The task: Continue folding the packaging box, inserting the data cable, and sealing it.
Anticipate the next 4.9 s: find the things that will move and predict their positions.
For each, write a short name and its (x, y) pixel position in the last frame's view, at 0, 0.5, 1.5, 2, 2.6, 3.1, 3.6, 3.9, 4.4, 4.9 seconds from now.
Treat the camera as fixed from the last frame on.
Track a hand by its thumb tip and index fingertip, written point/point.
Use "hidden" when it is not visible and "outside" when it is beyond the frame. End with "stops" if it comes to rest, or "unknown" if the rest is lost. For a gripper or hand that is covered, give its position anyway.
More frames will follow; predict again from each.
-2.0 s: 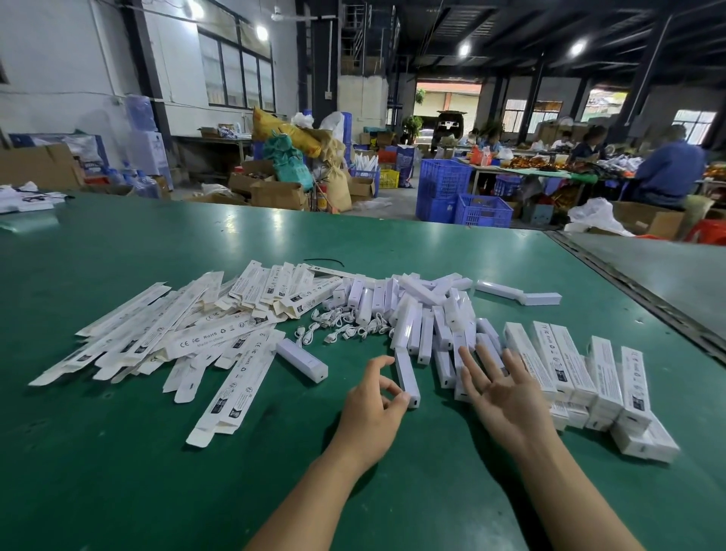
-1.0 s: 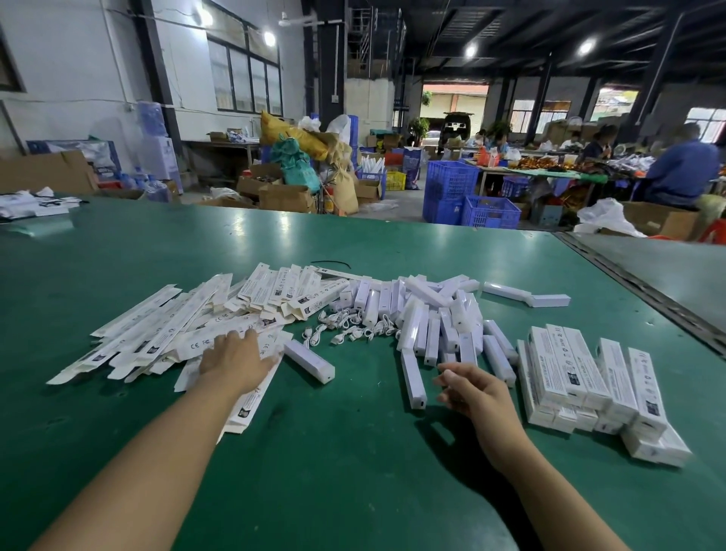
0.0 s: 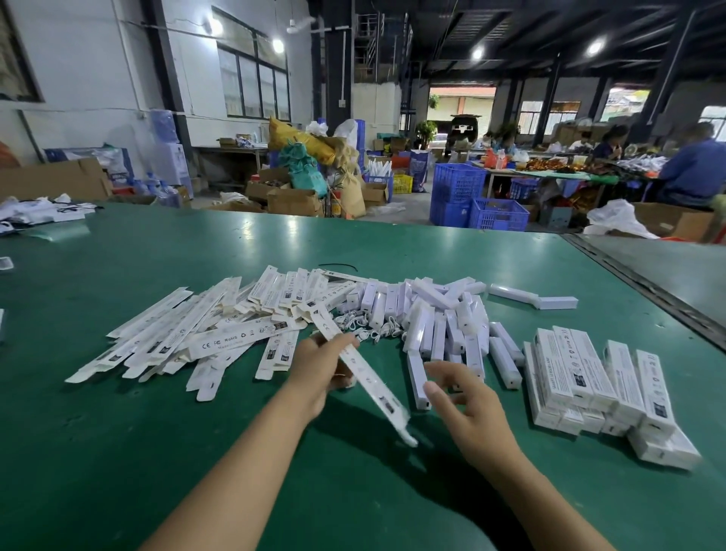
white printed packaging box: (358, 368) (369, 372) (374, 395) (407, 364) (392, 342) (426, 354) (423, 361) (423, 362) (407, 366) (391, 358)
left hand: (351, 340)/(353, 350) (362, 354)/(361, 354) (358, 356)/(364, 353) (411, 386)/(396, 344) (402, 374)/(388, 356) (401, 383)/(410, 366) (400, 379)/(417, 368) (403, 403)/(425, 370) (420, 404)/(414, 372) (407, 388)/(401, 376)
right hand: (427, 384)/(423, 372) (397, 418)/(399, 395) (390, 416)/(385, 404) (425, 374)/(395, 386) (398, 405)/(400, 379) (406, 399)/(422, 377) (416, 393)/(420, 364) (419, 399)/(419, 366) (414, 407)/(408, 376) (412, 419)/(408, 390)

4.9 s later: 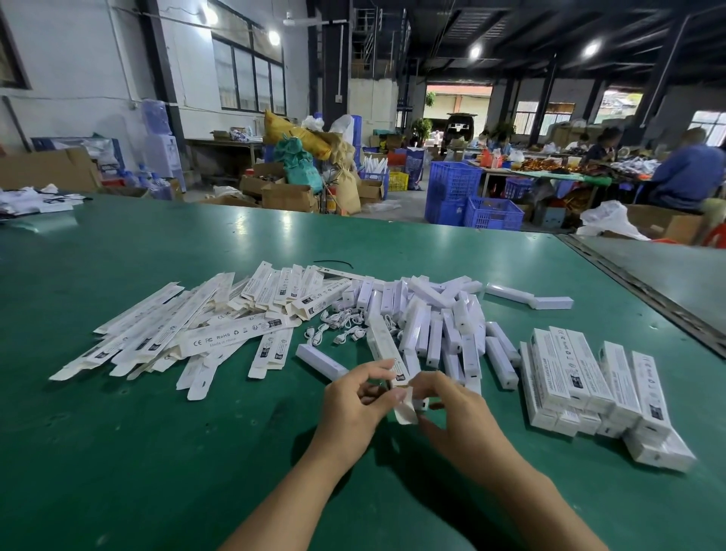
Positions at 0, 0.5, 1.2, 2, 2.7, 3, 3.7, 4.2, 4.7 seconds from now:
white printed packaging box: (389, 358) (394, 360) (390, 359) (391, 361) (419, 366) (390, 362) (318, 351) (305, 347) (306, 348)
white LED light bar: (410, 387) (410, 387) (410, 387) (410, 387) (410, 387) (410, 387) (408, 362) (406, 376) (404, 379)
left hand: (404, 388)/(398, 376) (401, 384)/(407, 378) (395, 389)/(406, 369) (409, 391)/(412, 384) (382, 366)/(387, 364) (404, 389)/(399, 356) (320, 338)/(326, 349) (317, 337)/(319, 351) (323, 340)/(320, 352)
right hand: (409, 420)/(406, 391) (405, 405)/(409, 382) (414, 400)/(409, 387) (406, 407)/(407, 398) (436, 386)/(458, 344) (422, 390)/(433, 358) (430, 384)/(428, 364) (438, 383)/(428, 374) (430, 388)/(421, 381)

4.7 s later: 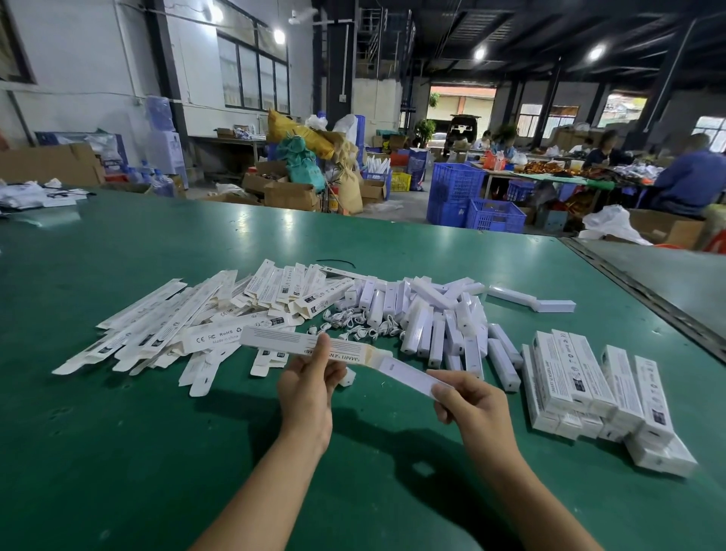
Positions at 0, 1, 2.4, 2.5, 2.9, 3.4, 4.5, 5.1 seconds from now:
white printed packaging box: (310, 347) (363, 363) (302, 347) (302, 347) (325, 353) (336, 355) (361, 363) (397, 359)
coiled white data cable: hidden hidden (379, 385) (392, 402) (406, 420) (424, 392) hidden hidden
left hand: (326, 339)/(324, 351) (390, 363)/(385, 367) (320, 336)/(315, 348) (320, 335)/(318, 351) (343, 346)/(342, 355) (357, 351)/(353, 359) (385, 364)/(382, 373) (408, 376)/(378, 334)
right hand: (433, 389)/(424, 382) (451, 355)/(415, 341) (388, 398)/(375, 378) (394, 415)/(375, 383) (392, 429)/(397, 400) (417, 400)/(419, 382) (420, 404)/(427, 392) (424, 398)/(434, 409)

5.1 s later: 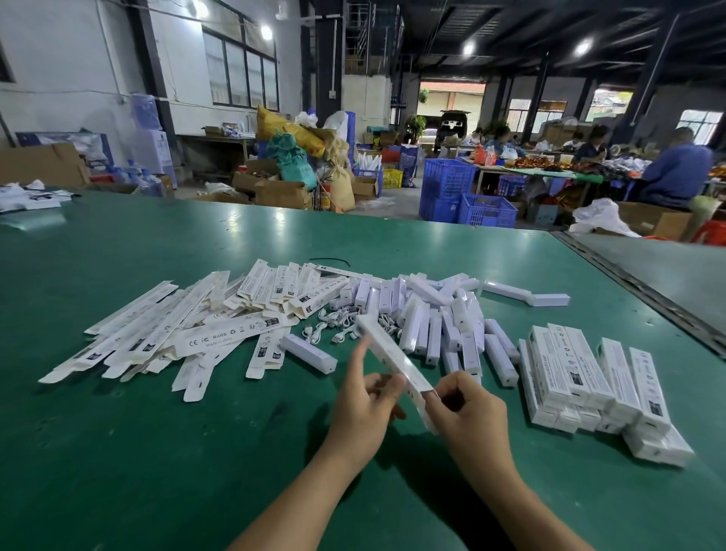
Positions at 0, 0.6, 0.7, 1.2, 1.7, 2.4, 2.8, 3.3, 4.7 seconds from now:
white printed packaging box: (395, 358) (405, 369) (402, 370) (386, 367) (385, 368) (393, 371) (409, 375) (408, 348) (553, 349)
left hand: (406, 375)/(375, 333) (405, 370)/(404, 347) (401, 371)/(401, 341) (409, 379)/(412, 365) (409, 387)/(402, 380) (401, 381)/(411, 384) (423, 397)/(424, 390) (399, 377)/(403, 369) (407, 401)/(406, 381)
right hand: (423, 397)/(434, 407) (425, 412)/(418, 405) (417, 422)/(414, 405) (409, 418)/(402, 380) (413, 411)/(407, 396) (422, 401)/(418, 394) (422, 407)/(425, 397) (420, 385)/(406, 381) (537, 374)/(557, 374)

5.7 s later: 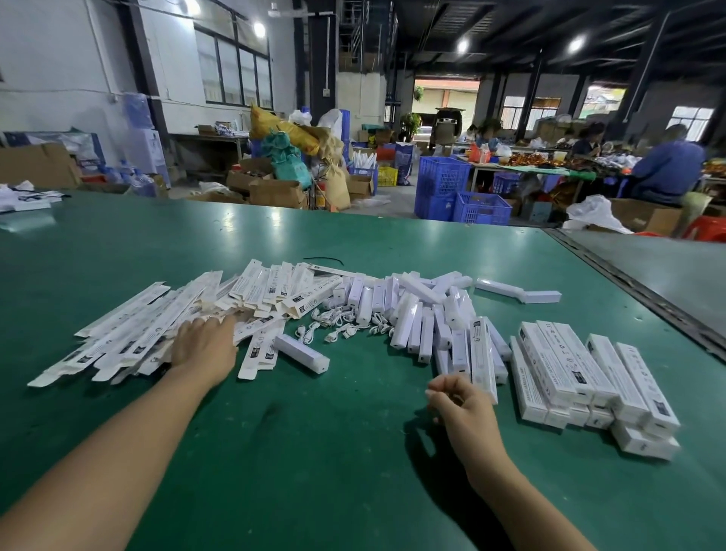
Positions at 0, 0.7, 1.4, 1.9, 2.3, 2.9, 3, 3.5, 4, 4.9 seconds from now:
white printed packaging box: (233, 328) (323, 299) (383, 372) (386, 360) (409, 356) (405, 332) (400, 341) (423, 365) (397, 365) (391, 363)
left hand: (236, 341)/(228, 313) (343, 312)/(324, 310) (380, 341)/(388, 337) (372, 340)/(371, 336) (420, 383)/(401, 338) (413, 368)/(402, 337) (410, 370)/(400, 336) (420, 384)/(427, 367) (416, 381)/(405, 369) (405, 373)/(413, 371)
right hand: (427, 395)/(426, 394) (415, 405)/(415, 403) (403, 397)/(397, 391) (411, 390)/(405, 376) (434, 373)/(411, 364) (423, 389)/(419, 353) (421, 390)/(417, 364) (420, 398)/(417, 384) (422, 418)/(409, 397) (421, 396)/(418, 379)

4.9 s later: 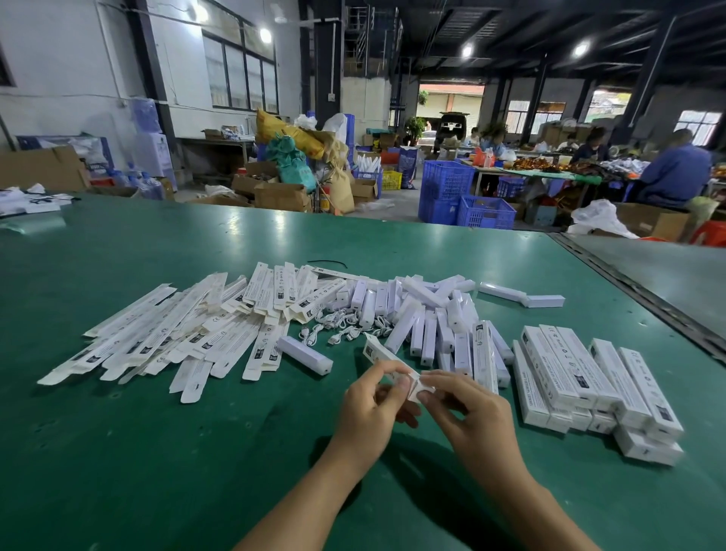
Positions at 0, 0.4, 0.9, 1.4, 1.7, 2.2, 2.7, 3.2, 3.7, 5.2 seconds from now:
white printed packaging box: (484, 357) (484, 357) (484, 357) (484, 357) (482, 360) (569, 349) (577, 356) stops
white printed packaging box: (392, 365) (394, 366) (394, 367) (404, 357) (409, 354) (393, 350) (420, 369) (379, 364) (346, 365) (337, 357)
white LED light bar: (464, 387) (464, 387) (464, 387) (464, 387) (464, 387) (464, 387) (464, 387) (464, 387) (464, 387) (439, 367)
left hand: (407, 375)/(415, 374) (408, 376)/(415, 374) (410, 381)/(418, 380) (422, 385)/(419, 380) (397, 370)/(409, 370) (419, 387)/(395, 365) (355, 351)/(369, 359) (393, 366)/(393, 368) (357, 356)/(359, 361) (362, 353)/(356, 346)
right hand: (423, 399)/(420, 382) (427, 399)/(422, 386) (426, 401)/(421, 393) (438, 377)/(437, 374) (476, 386)/(497, 367) (564, 369)/(581, 360) (458, 395)/(461, 351) (434, 413)/(428, 369) (444, 389)/(462, 355) (460, 371)/(474, 382)

